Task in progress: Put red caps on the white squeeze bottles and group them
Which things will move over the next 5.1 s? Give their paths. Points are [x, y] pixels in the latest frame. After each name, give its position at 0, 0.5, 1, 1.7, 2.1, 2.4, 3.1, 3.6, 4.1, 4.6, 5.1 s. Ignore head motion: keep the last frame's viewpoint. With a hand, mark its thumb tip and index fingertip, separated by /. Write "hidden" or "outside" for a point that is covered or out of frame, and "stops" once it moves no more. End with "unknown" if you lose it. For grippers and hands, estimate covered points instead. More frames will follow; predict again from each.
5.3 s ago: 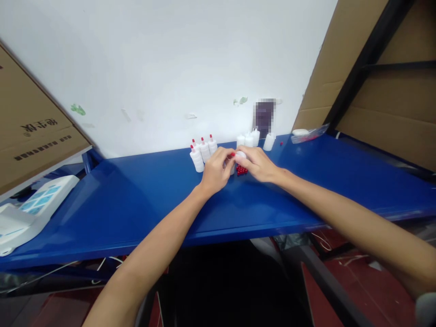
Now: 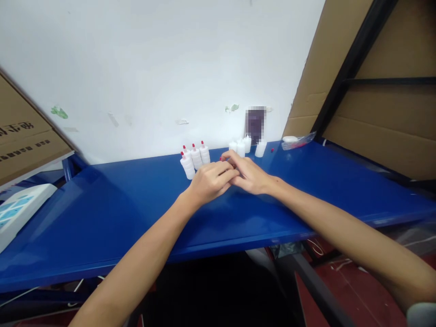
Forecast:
white squeeze bottle with red cap: [223, 174] [223, 174] [227, 172] [219, 174] [209, 173] [204, 168] [200, 166] stops
white squeeze bottle: [261, 148] [261, 148] [261, 148] [261, 148] [261, 148] [261, 148] [261, 148] [257, 150] [253, 155] [250, 157] [245, 158]
left hand: [233, 175]/[236, 175] [237, 177]/[239, 174] [230, 169]/[231, 166] [218, 159]/[216, 159] [211, 158]/[208, 159] [203, 156]/[201, 157] [209, 156]/[213, 151] [223, 166]/[223, 168] [227, 174]/[229, 177] [225, 172]/[232, 174] [228, 180]/[235, 177]
right hand: [229, 179]/[222, 165] [235, 177]/[224, 169] [231, 166]/[220, 154] [220, 172]/[219, 170] [228, 165]/[225, 167] [233, 161]/[234, 168] [256, 145]/[252, 136] [262, 143]/[259, 147] [258, 146]/[253, 147] [255, 147]/[249, 147] [246, 150]/[245, 145]

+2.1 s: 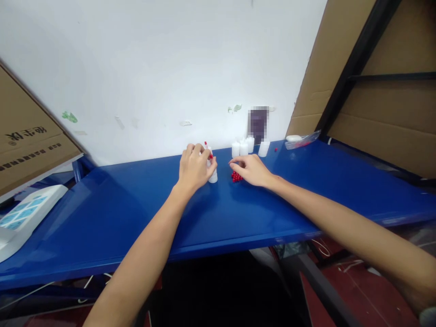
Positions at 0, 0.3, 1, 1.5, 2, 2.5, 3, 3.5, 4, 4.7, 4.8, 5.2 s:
white squeeze bottle with red cap: [213, 173] [208, 168] [203, 166] stops
white squeeze bottle: [264, 148] [264, 148] [264, 148] [259, 149] [255, 155] [252, 157] [248, 158] stops
left hand: [214, 158]/[211, 160] [206, 156]/[204, 157] [212, 157]/[215, 151] [226, 166]/[225, 168] [230, 173]/[232, 177] [228, 172]/[235, 173] [231, 179]/[238, 177] [233, 181]/[239, 177] [234, 182]/[239, 178] [234, 182]/[240, 178] [235, 183]/[240, 179] [231, 174]/[229, 182]
right hand: [231, 165]/[228, 167] [236, 161]/[237, 168] [259, 145]/[255, 136] [265, 143]/[262, 147] [261, 145]/[256, 147] [258, 146]/[252, 147] [249, 149]/[248, 145] [252, 147]/[252, 145] [250, 148]/[249, 145] [246, 153]/[244, 149] [246, 151]/[244, 151] [246, 149]/[248, 156]

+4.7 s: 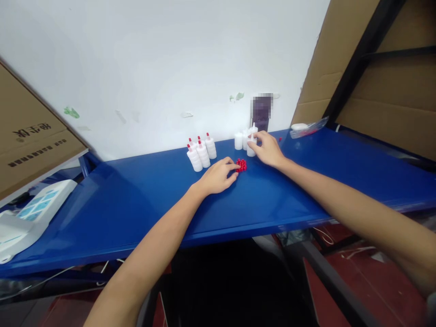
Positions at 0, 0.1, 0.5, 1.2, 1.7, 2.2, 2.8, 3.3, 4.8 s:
left hand: [238, 173]/[244, 168] [238, 174]/[244, 169] [234, 164]/[232, 173] [236, 172]/[244, 168] [236, 172]/[242, 171] [235, 173]/[239, 169] [247, 172]/[233, 173] [243, 171]/[235, 174] [243, 179]/[232, 172]

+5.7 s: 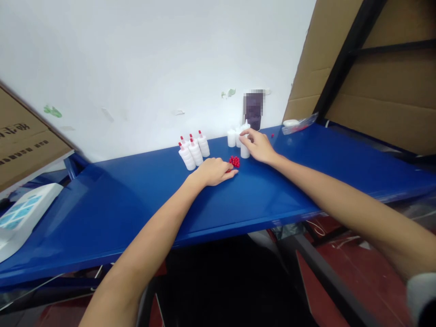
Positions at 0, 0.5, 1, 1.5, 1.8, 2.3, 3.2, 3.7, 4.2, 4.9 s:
white squeeze bottle: [245, 148] [246, 148] [245, 149] [245, 149] [242, 145] [248, 141] [232, 155] [230, 155] [229, 157] [219, 151]
small red cap: hidden hidden hidden hidden [229, 162] [231, 160] [225, 154] [222, 156] hidden hidden
left hand: [237, 172]/[226, 175] [236, 174]/[225, 176] [236, 174]/[226, 178] [235, 174]/[226, 177] [231, 164]/[223, 175] [230, 163]/[222, 173] [227, 159]/[222, 167] [225, 157]/[219, 166] [225, 149]/[219, 166] [214, 144]/[211, 159]
right hand: [240, 138]/[239, 137] [241, 139]/[240, 136] [241, 140]/[239, 137] [240, 140]/[238, 142] [235, 147]/[235, 148] [241, 141]/[239, 142] [227, 158]/[222, 156] [227, 160]/[219, 152] [226, 161]/[215, 153] [227, 158]/[215, 142]

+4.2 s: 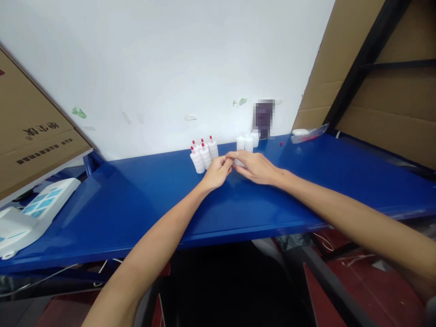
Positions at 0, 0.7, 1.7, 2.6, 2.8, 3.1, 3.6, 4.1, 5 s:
white squeeze bottle: [238, 163] [229, 155] [229, 168] stops
left hand: [236, 155]/[229, 171] [225, 149]/[221, 163] [235, 158]/[226, 170] [236, 158]/[235, 168] [236, 159]/[235, 169] [235, 153]/[227, 168] [234, 158]/[222, 171] [232, 152]/[221, 167] [241, 155]/[228, 168]
right hand: [236, 166]/[225, 157] [236, 164]/[226, 147] [239, 167]/[230, 155] [233, 171]/[227, 162] [234, 173]/[228, 164] [233, 169]/[225, 151] [239, 160]/[237, 159] [238, 160]/[236, 161] [234, 168]/[231, 157]

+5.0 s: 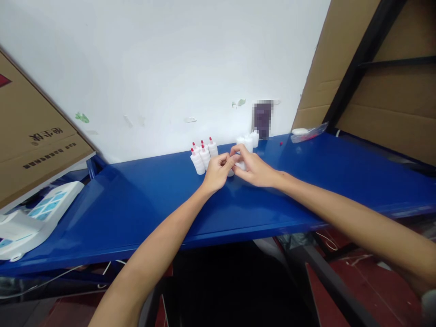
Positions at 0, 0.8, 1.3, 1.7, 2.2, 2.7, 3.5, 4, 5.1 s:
left hand: [240, 155]/[228, 169] [241, 159]/[234, 168] [241, 157]/[235, 169] [243, 159]/[229, 172] [237, 151]/[227, 167] [233, 152]/[220, 166] [224, 146]/[221, 165] [227, 148]/[225, 167] [227, 148]/[230, 168]
right hand: [233, 169]/[230, 158] [235, 169]/[227, 166] [234, 169]/[232, 167] [237, 167]/[239, 164] [231, 163]/[233, 154] [233, 165]/[229, 156] [231, 166]/[229, 159] [230, 169]/[225, 160] [231, 168]/[228, 161]

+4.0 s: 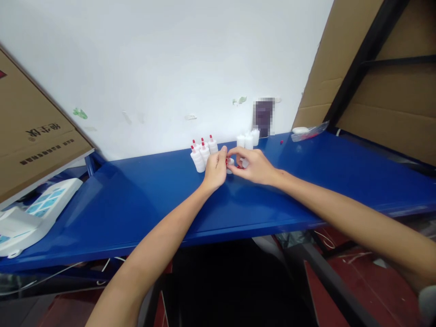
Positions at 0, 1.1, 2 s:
left hand: [228, 145]/[225, 165] [228, 146]/[230, 166] [235, 151]/[232, 163]

